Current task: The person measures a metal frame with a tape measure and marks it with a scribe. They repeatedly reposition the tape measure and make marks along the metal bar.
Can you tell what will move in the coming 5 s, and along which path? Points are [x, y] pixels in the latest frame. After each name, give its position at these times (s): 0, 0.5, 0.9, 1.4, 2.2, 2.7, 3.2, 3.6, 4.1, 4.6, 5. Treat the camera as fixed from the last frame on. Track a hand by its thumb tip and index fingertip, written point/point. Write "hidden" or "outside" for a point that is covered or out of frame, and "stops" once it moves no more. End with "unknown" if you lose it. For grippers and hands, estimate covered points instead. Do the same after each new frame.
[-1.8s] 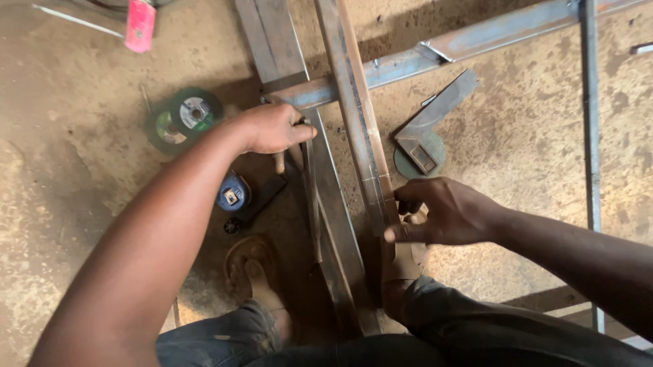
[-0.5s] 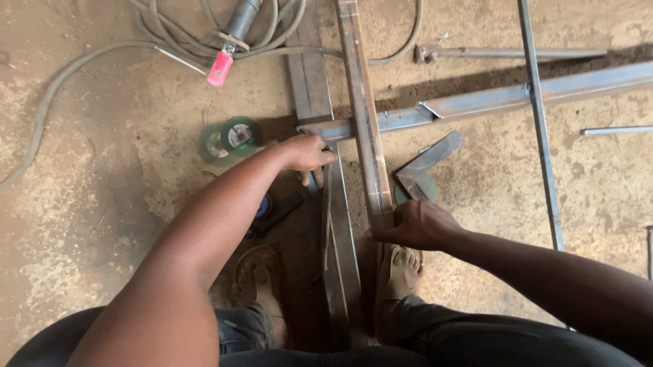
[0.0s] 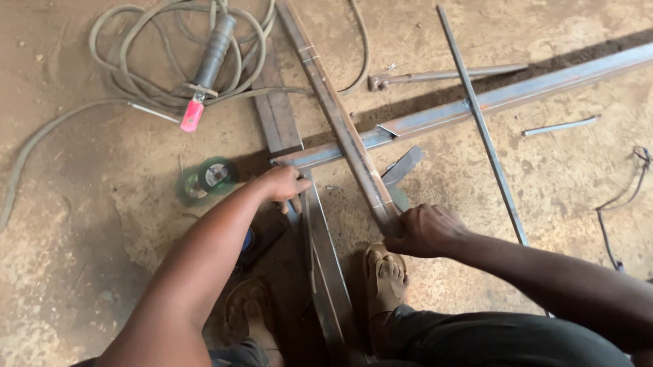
rusty steel tube with chalk marks: [338, 117] [381, 187] [376, 195] [379, 180] [387, 191] [428, 195] [429, 182] [428, 184] [418, 186] [415, 187] [426, 191]
thin flat metal strip: [308, 232] [317, 250] [318, 250] [324, 241] [325, 236] [323, 231] [299, 215] [297, 190] stops
blue tape measure: [247, 240] [247, 240] [247, 240] [247, 240] [247, 240] [247, 240] [247, 240] [247, 240] [250, 229] [281, 150] [447, 186]
left hand: [310, 183]/[303, 187] [312, 189]/[305, 184] [320, 195]/[312, 197] [333, 188]/[318, 188] [325, 191]/[312, 196] [320, 189]/[307, 200] [304, 161]/[298, 165] [283, 157]/[294, 152] [248, 255]/[248, 211] [266, 127]/[282, 129] [449, 216]/[463, 143]
right hand: [385, 244]/[411, 238] [413, 242]/[433, 236] [392, 217]/[409, 209] [371, 206]/[387, 198] [388, 221]/[393, 203] [419, 218]/[429, 208] [420, 218]/[430, 210] [416, 219]/[426, 209] [407, 206]/[418, 194] [420, 191]/[434, 176] [451, 181]/[444, 181]

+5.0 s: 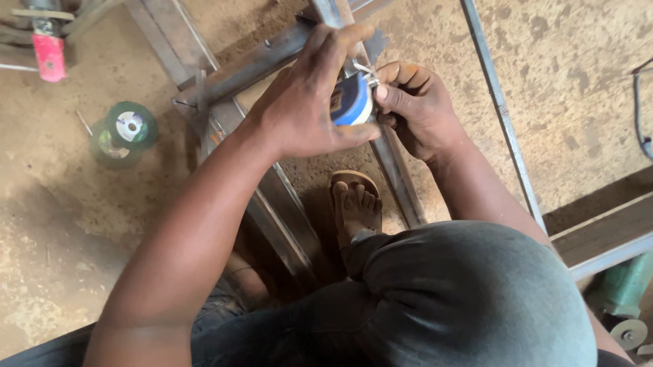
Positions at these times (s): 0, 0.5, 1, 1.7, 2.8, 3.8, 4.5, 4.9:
blue tape measure: [352, 100] [306, 105] [291, 94] [307, 107] [324, 69] [323, 66] [327, 64] [331, 66]
small white marking scribe: [363, 69] hidden hidden [368, 31] [375, 32] hidden [356, 74] [353, 70]
left hand: [377, 136]/[372, 21] [320, 121]/[312, 83] [303, 123]/[293, 76] [315, 127]/[317, 60] [333, 75]/[318, 67] [331, 73]/[313, 77] [310, 79]/[308, 89] [316, 83]/[311, 90]
right hand: [379, 83]/[373, 85] [429, 37]/[425, 57] [471, 2]/[462, 27] [366, 51]/[364, 69] [373, 50]/[366, 64] [409, 77]/[404, 71] [362, 79]/[369, 86] [354, 75]/[366, 87]

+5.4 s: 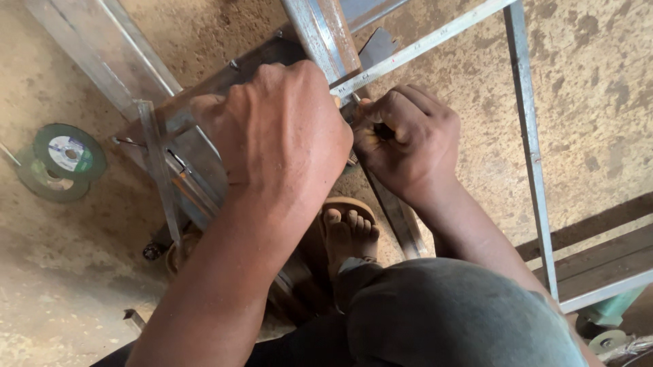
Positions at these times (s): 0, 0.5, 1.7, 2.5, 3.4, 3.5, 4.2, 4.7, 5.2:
blue tape measure: [330, 95] [318, 88] [335, 116] stops
small white marking scribe: [357, 99] hidden hidden hidden hidden hidden hidden [367, 125] [365, 118]
left hand: [303, 113]/[303, 130] [283, 99]/[300, 116] [341, 119]/[322, 125] [343, 124]/[328, 114] [345, 126]/[328, 133] [343, 125]/[327, 132] [341, 130]/[326, 127] [333, 125]/[324, 127] [333, 129]/[320, 132]
right hand: [363, 110]/[375, 129] [421, 95]/[413, 91] [402, 89]/[393, 109] [399, 90]/[390, 108] [403, 89]/[389, 106] [402, 90]/[390, 105] [398, 97]/[388, 110] [369, 134]/[380, 133] [361, 125]/[378, 132]

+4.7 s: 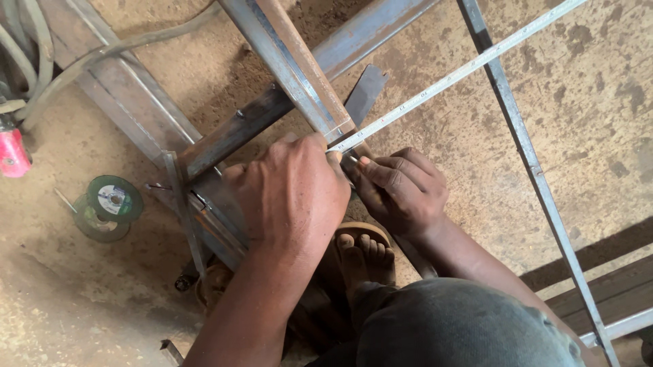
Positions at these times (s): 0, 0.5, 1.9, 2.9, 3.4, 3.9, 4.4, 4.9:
rusty steel tube with chalk marks: [345, 143] [345, 143] [339, 152] [345, 158] [356, 169] [361, 163] [350, 190] [353, 163]
thin flat metal strip: [187, 219] [187, 219] [187, 219] [187, 219] [170, 192] [151, 167] [124, 132] [319, 142]
blue tape measure: [326, 153] [327, 154] [273, 181] [308, 229] [319, 238] stops
small white marking scribe: [354, 159] [352, 153] [377, 177] [381, 172] [392, 174] [398, 164] [395, 187] [387, 207]
left hand: [322, 163]/[316, 165] [324, 165]/[313, 169] [299, 172]/[293, 174] [299, 199]/[292, 193] [200, 186]/[136, 178] [199, 202]/[193, 204] [154, 161]/[140, 168] [343, 164]/[331, 173]
right hand: [358, 167]/[365, 165] [350, 160]/[364, 165] [372, 174]/[380, 178] [378, 170]/[385, 173] [388, 172]/[392, 174] [397, 164]/[403, 172] [396, 188]/[394, 188] [371, 216]/[382, 211]

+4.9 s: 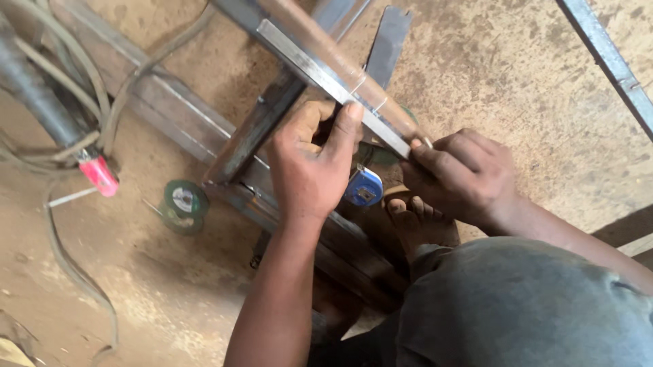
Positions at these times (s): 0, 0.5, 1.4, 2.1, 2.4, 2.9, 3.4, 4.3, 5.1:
rusty steel tube with chalk marks: [372, 102] [375, 112] [379, 114] [386, 119] [398, 134] stops
thin flat metal strip: [335, 90] [339, 110] [342, 111] [349, 117] [354, 119] [359, 114] [358, 116] [361, 121] [355, 118]
small white marking scribe: [428, 143] [427, 153] [425, 155] [432, 149] [447, 121] [379, 107] [386, 133] hidden hidden
left hand: [358, 106]/[350, 121] [341, 89]/[329, 119] [345, 86]/[326, 119] [355, 119]/[330, 114] [384, 144]/[333, 92] [388, 151]/[337, 88] [383, 157]/[337, 96] [384, 158]/[338, 99] [386, 153]/[335, 98]
right hand: [411, 158]/[421, 150] [413, 167]/[420, 156] [409, 169]/[418, 161] [416, 175]/[425, 158] [453, 134]/[440, 125] [403, 118]/[408, 112] [392, 162]/[392, 140] [373, 119]/[375, 114] [357, 89]/[369, 96]

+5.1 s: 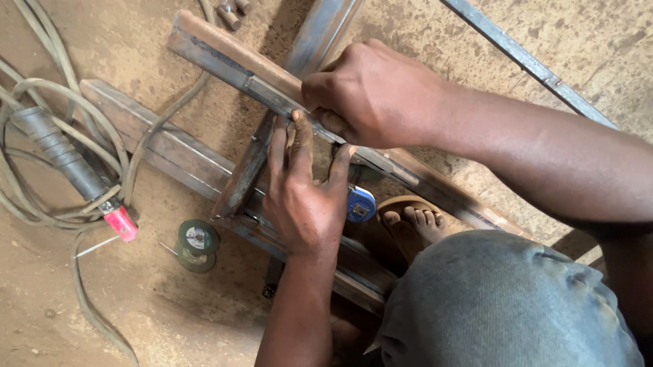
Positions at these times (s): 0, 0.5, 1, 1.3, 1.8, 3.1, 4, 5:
rusty steel tube with chalk marks: [362, 145] [362, 145] [362, 145] [362, 145] [362, 145] [331, 111] [338, 129] [340, 121]
thin flat metal strip: [321, 127] [321, 125] [314, 118] [303, 101] [392, 62] [385, 66] stops
small white marking scribe: hidden hidden hidden hidden hidden hidden [342, 93] [350, 114]
left hand: [352, 152]/[301, 113] [352, 147]/[299, 112] [346, 146]/[284, 110] [348, 160]/[291, 136] [362, 176]/[328, 148] [364, 171]/[329, 138] [380, 212]/[374, 185] [386, 207]/[373, 181]
right hand: [315, 102]/[328, 107] [322, 105]/[312, 98] [420, 141]/[414, 148] [358, 146]/[356, 117] [422, 80]/[420, 83] [355, 114]/[357, 101] [358, 93]/[347, 79] [355, 109]/[350, 108]

